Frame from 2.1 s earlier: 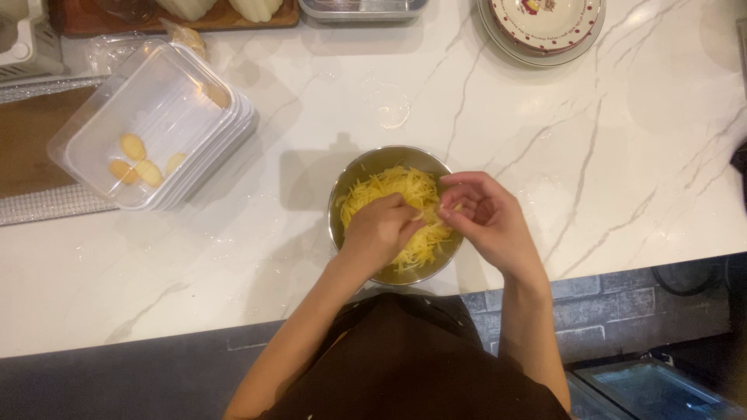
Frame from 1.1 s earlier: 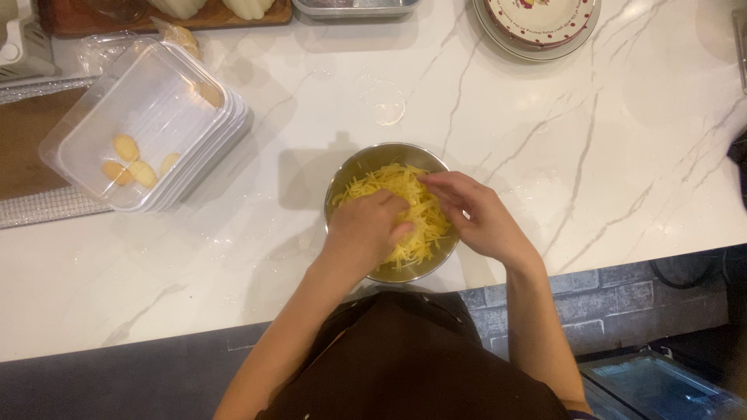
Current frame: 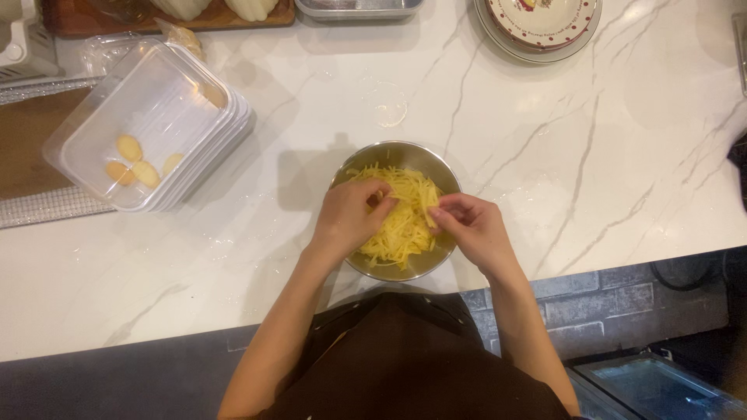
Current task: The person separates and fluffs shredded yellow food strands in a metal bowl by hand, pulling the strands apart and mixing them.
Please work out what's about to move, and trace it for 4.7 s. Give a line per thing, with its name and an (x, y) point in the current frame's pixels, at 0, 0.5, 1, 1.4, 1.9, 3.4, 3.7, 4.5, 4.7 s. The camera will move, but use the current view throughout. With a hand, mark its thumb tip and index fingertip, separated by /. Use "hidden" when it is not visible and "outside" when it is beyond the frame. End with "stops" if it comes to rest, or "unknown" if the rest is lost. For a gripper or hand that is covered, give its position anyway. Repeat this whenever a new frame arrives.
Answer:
left hand: (392, 202)/(386, 199) (408, 207)/(406, 201) (402, 201)/(399, 192) (410, 206)/(403, 201) (417, 211)/(408, 191) (391, 196)/(389, 191) (406, 210)/(404, 194) (412, 206)/(414, 190) (415, 207)/(415, 181)
right hand: (434, 213)/(430, 207) (423, 217)/(419, 200) (429, 207)/(422, 203) (417, 217)/(414, 213) (423, 219)/(419, 215) (422, 225)/(426, 200) (422, 219)/(424, 201) (420, 217)/(420, 201) (418, 220)/(416, 204)

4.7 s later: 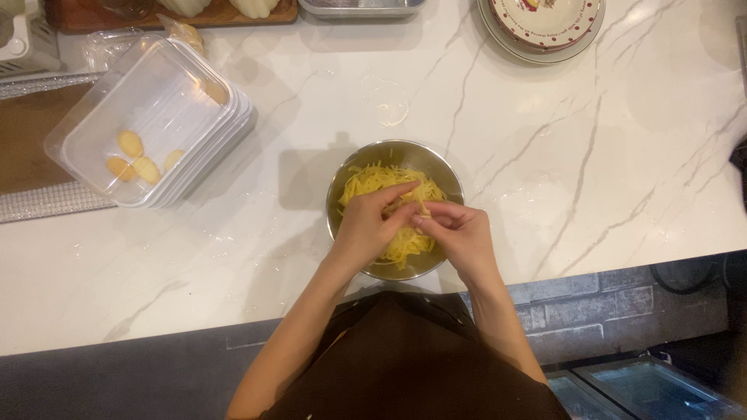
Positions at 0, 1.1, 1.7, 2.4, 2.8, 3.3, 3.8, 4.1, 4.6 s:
left hand: (417, 207)/(417, 181) (418, 209)/(412, 197) (398, 198)/(392, 195) (401, 207)/(395, 205) (416, 209)/(411, 201) (400, 206)/(395, 204) (411, 208)/(405, 206) (413, 214)/(406, 210) (407, 218)/(399, 219)
right hand: (420, 220)/(418, 204) (434, 210)/(426, 203) (440, 203)/(435, 198) (434, 205)/(429, 200) (421, 218)/(415, 209) (432, 211)/(429, 206) (422, 222)/(422, 210) (423, 216)/(420, 208) (441, 225)/(425, 194)

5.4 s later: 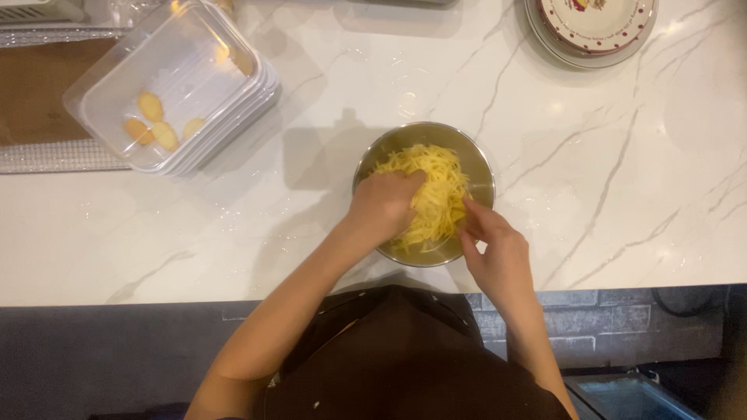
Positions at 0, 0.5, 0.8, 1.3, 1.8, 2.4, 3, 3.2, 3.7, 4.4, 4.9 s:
shredded yellow food strands: (427, 196) (433, 207) (433, 207) (434, 207) (426, 215) (428, 206) (419, 202) stops
left hand: (411, 208)/(421, 178) (432, 193)/(453, 174) (446, 182)/(456, 175) (429, 171)/(450, 160) (437, 195)/(445, 191) (423, 219)/(430, 176) (453, 216)/(448, 206) (446, 209)/(441, 203) (454, 212)/(448, 207) (452, 216)/(449, 200) (447, 211)/(433, 205)
right hand: (462, 232)/(465, 198) (471, 220)/(468, 201) (444, 226)/(442, 218) (460, 227)/(456, 217) (483, 198)/(498, 177) (460, 218)/(475, 200) (462, 220)/(466, 212) (469, 216)/(469, 208) (458, 217)/(454, 211) (455, 221)/(450, 214) (444, 226)/(446, 215)

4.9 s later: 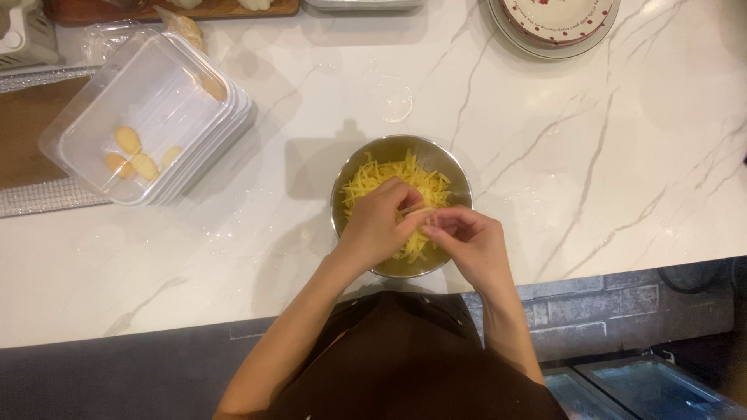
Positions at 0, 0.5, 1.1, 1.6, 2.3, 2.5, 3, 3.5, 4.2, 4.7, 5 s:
shredded yellow food strands: (402, 207) (402, 206) (402, 207) (409, 209) (402, 223) (404, 231) (405, 216) (401, 220) stops
left hand: (427, 213)/(414, 208) (426, 210)/(416, 210) (428, 214)/(420, 204) (415, 222)/(401, 169) (426, 210)/(404, 170) (418, 239)/(408, 210) (388, 260)/(407, 219) (405, 227)/(387, 197) (414, 234)/(407, 230) (405, 259)/(396, 231) (392, 240)/(387, 231)
right hand: (427, 228)/(429, 217) (435, 223)/(422, 223) (440, 220)/(426, 224) (416, 231)/(435, 236) (446, 216)/(438, 196) (463, 215)/(448, 198) (462, 204)/(461, 190) (410, 254)/(423, 212) (427, 233)/(440, 189) (365, 195)/(373, 179) (393, 194)/(400, 195)

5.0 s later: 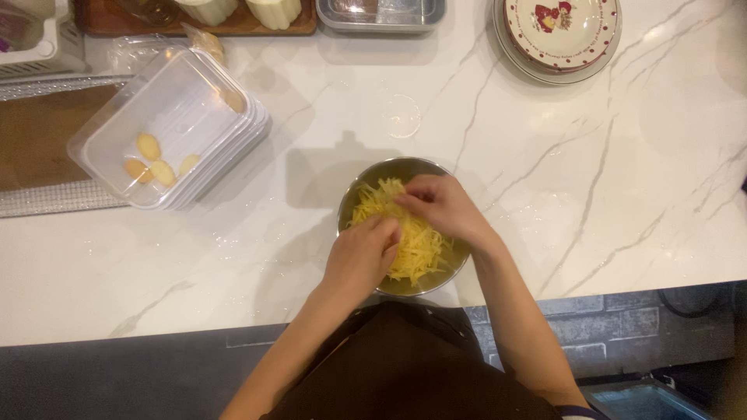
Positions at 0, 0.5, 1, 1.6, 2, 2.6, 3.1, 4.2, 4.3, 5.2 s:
shredded yellow food strands: (403, 231) (408, 228) (408, 227) (401, 231) (399, 236) (403, 229) (397, 236) (394, 245) (394, 245) (400, 240)
left hand: (397, 246)/(393, 237) (413, 217)/(404, 209) (411, 218)/(411, 209) (442, 216)/(414, 194) (425, 225)/(419, 208) (391, 280)/(401, 246) (388, 254)/(393, 217) (428, 231)/(413, 216) (427, 231)/(421, 215) (404, 253)/(399, 217)
right hand: (399, 202)/(406, 204) (427, 214)/(422, 225) (434, 220)/(424, 211) (421, 247)/(422, 232) (425, 240)/(432, 234) (438, 247)/(438, 228) (419, 209)/(416, 194) (428, 245)/(424, 233) (431, 245)/(428, 234) (428, 239)/(423, 232)

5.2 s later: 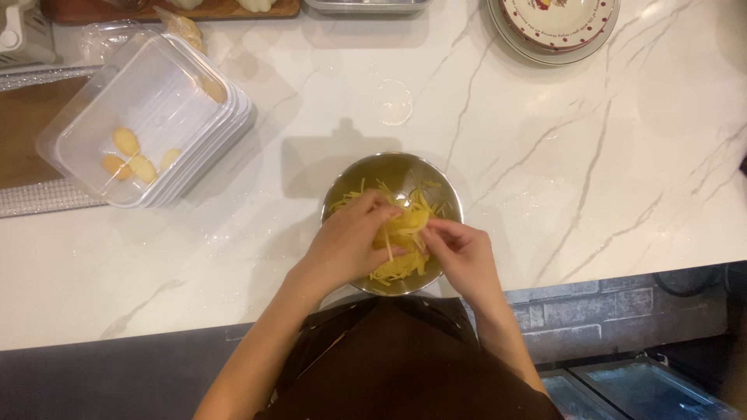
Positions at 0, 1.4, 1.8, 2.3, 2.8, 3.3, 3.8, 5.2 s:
left hand: (401, 250)/(395, 213) (418, 232)/(408, 219) (404, 216)/(389, 223) (403, 226)/(398, 223) (400, 220)/(396, 219) (389, 209)/(387, 204) (406, 221)/(404, 214) (418, 224)/(414, 220)
right hand: (426, 234)/(420, 227) (435, 226)/(429, 222) (437, 226)/(430, 221) (431, 228)/(427, 230) (408, 226)/(405, 232) (438, 226)/(431, 225) (417, 225)/(423, 201) (428, 229)/(426, 216)

